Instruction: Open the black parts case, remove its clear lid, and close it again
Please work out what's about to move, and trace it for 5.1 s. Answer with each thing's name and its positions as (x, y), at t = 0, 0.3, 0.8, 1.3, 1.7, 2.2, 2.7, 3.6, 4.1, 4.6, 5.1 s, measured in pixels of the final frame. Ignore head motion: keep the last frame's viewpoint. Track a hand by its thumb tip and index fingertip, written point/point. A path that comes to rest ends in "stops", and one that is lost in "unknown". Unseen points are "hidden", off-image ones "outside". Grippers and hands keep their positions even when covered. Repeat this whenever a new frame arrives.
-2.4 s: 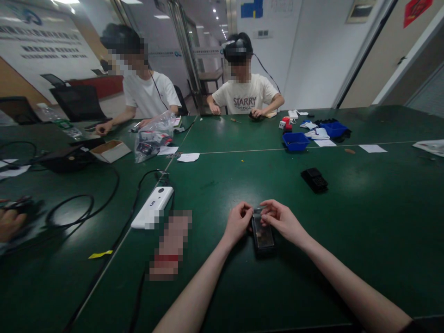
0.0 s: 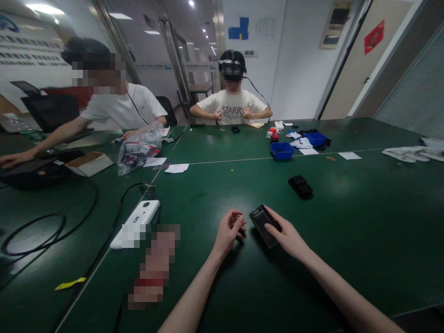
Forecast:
black parts case: (266, 228) (320, 212) (331, 217) stops
black parts case: (300, 187) (300, 187) (300, 187) (299, 184) (299, 181) (251, 220) (248, 236) (250, 238) stops
clear plastic lid: hidden hidden hidden hidden hidden (301, 188) (301, 188) (263, 210) (267, 214) (249, 230) (249, 235)
left hand: (245, 217)/(243, 216) (242, 215)/(244, 217) (244, 216)/(244, 221) (245, 217)/(245, 221) (245, 217)/(245, 222) (238, 212)/(238, 207) (241, 215)/(244, 218) (243, 216)/(245, 220) stops
right hand: (268, 224)/(264, 206) (319, 217)/(320, 202) (326, 224)/(324, 217) (297, 189)/(304, 178) (298, 185)/(304, 175) (259, 211)/(252, 209) (269, 204)/(266, 201) (263, 217)/(259, 213) (268, 213)/(261, 204) (248, 225)/(249, 209) (248, 229)/(249, 213)

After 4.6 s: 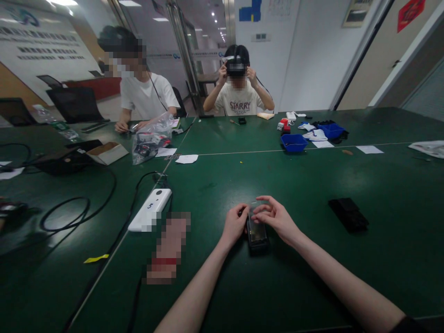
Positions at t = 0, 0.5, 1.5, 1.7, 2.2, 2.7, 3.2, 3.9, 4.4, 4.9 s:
black parts case: (348, 215) (348, 215) (348, 215) (348, 215) (348, 215) (348, 215) (348, 215) (344, 208) (339, 201) (282, 217)
black parts case: (257, 229) (257, 231) (257, 231) (257, 227) (257, 213) (302, 177) (304, 175) (307, 178) stops
left hand: (252, 207)/(253, 213) (252, 207)/(253, 213) (252, 209)/(253, 211) (251, 209)/(251, 209) (248, 203)/(246, 200) (246, 203)/(248, 204) (246, 204)/(250, 207) (247, 204)/(250, 208) (247, 204)/(251, 209) (250, 207)/(254, 207)
right hand: (256, 216)/(257, 201) (255, 220)/(257, 205) (258, 221)/(253, 204) (257, 217)/(255, 205) (259, 213)/(258, 193) (306, 183)/(300, 175) (302, 185)/(296, 178) (332, 202)/(339, 193) (332, 189)/(337, 181) (281, 197)/(273, 202)

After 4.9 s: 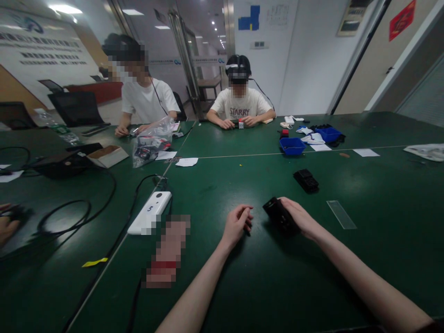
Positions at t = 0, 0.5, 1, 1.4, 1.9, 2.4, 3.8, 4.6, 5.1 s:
black parts case: (281, 217) (259, 230) (257, 233) (256, 230) stops
clear plastic lid: (341, 215) (341, 215) (341, 215) (341, 215) (333, 208) (330, 214) (256, 225) stops
right hand: (281, 199)/(273, 204) (260, 214)/(254, 217) (264, 220)/(255, 213) (274, 209)/(270, 207) (323, 206)/(333, 207) (323, 208)/(326, 210) (256, 221)/(254, 206) stops

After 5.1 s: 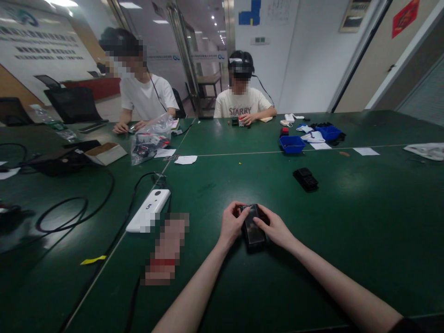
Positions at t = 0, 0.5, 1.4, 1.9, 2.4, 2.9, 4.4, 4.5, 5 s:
black parts case: (253, 228) (268, 215) (331, 203) (336, 210) stops
black parts case: (305, 179) (305, 179) (305, 179) (302, 177) (287, 182) (252, 223) (256, 230) stops
clear plastic lid: (253, 226) (267, 214) hidden hidden hidden hidden hidden hidden hidden
clear plastic lid: hidden hidden hidden hidden (304, 180) (304, 180) (267, 196) (265, 200) (269, 212)
left hand: (250, 209)/(247, 208) (249, 206)/(247, 205) (250, 207)/(248, 208) (251, 208)/(248, 209) (250, 208)/(249, 208) (242, 204)/(244, 205) (250, 209)/(250, 213) stops
right hand: (255, 219)/(252, 205) (266, 213)/(264, 192) (323, 209)/(317, 194) (301, 181)/(308, 166) (285, 187)/(290, 174) (258, 216)/(254, 225) (264, 212)/(264, 198) (265, 213)/(263, 201) (272, 214)/(264, 210)

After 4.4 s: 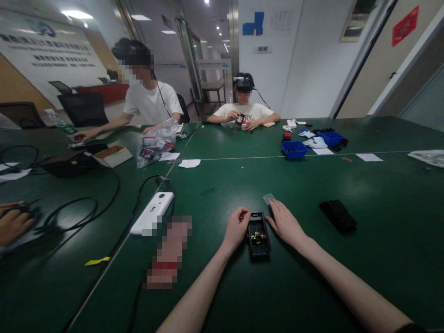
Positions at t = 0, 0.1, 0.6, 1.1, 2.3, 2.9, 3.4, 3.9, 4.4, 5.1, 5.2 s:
black parts case: (258, 235) (258, 235) (258, 234) (258, 235) (258, 234) (258, 235) (259, 231) (258, 229) (257, 228) (298, 184) (301, 184)
clear plastic lid: (270, 201) (268, 204) (272, 216) (277, 220) (259, 230) (259, 233) (259, 230) (258, 228) (258, 227) hidden hidden
left hand: (252, 213)/(252, 218) (252, 213)/(252, 218) (252, 212)/(252, 217) (251, 213)/(252, 217) (251, 213)/(252, 217) (249, 210)/(252, 217) (255, 214)/(251, 214) (253, 214)/(250, 212) (253, 213)/(249, 210) stops
right hand: (267, 216)/(267, 203) (267, 217)/(265, 206) (275, 219)/(266, 215) (275, 216)/(269, 211) (257, 228)/(256, 212) (259, 227)/(255, 214) (260, 221)/(256, 211) (258, 219)/(255, 211) (258, 222)/(255, 209) (304, 191)/(297, 174) (305, 189)/(298, 176)

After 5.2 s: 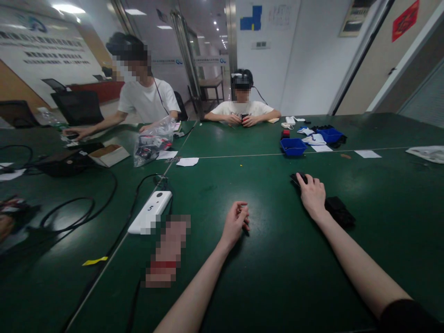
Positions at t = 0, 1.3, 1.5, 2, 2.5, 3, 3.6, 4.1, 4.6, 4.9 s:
black parts case: (339, 213) (329, 206) (331, 207) (269, 219) (258, 237) stops
clear plastic lid: hidden hidden hidden (336, 215) (336, 215) (327, 210) (277, 229) (263, 225) (258, 230) (259, 234)
left hand: (248, 207)/(247, 205) (248, 206)/(252, 210) (248, 206)/(252, 211) (250, 210)/(255, 208) (251, 212)/(251, 218) stops
right hand: (303, 186)/(297, 173) (323, 204)/(334, 191) (324, 202)/(332, 193) (271, 207)/(263, 206) (279, 209)/(277, 210) (316, 205)/(322, 206) (273, 212)/(266, 211) (262, 216)/(261, 204) (258, 222)/(257, 210) (259, 223)/(255, 211)

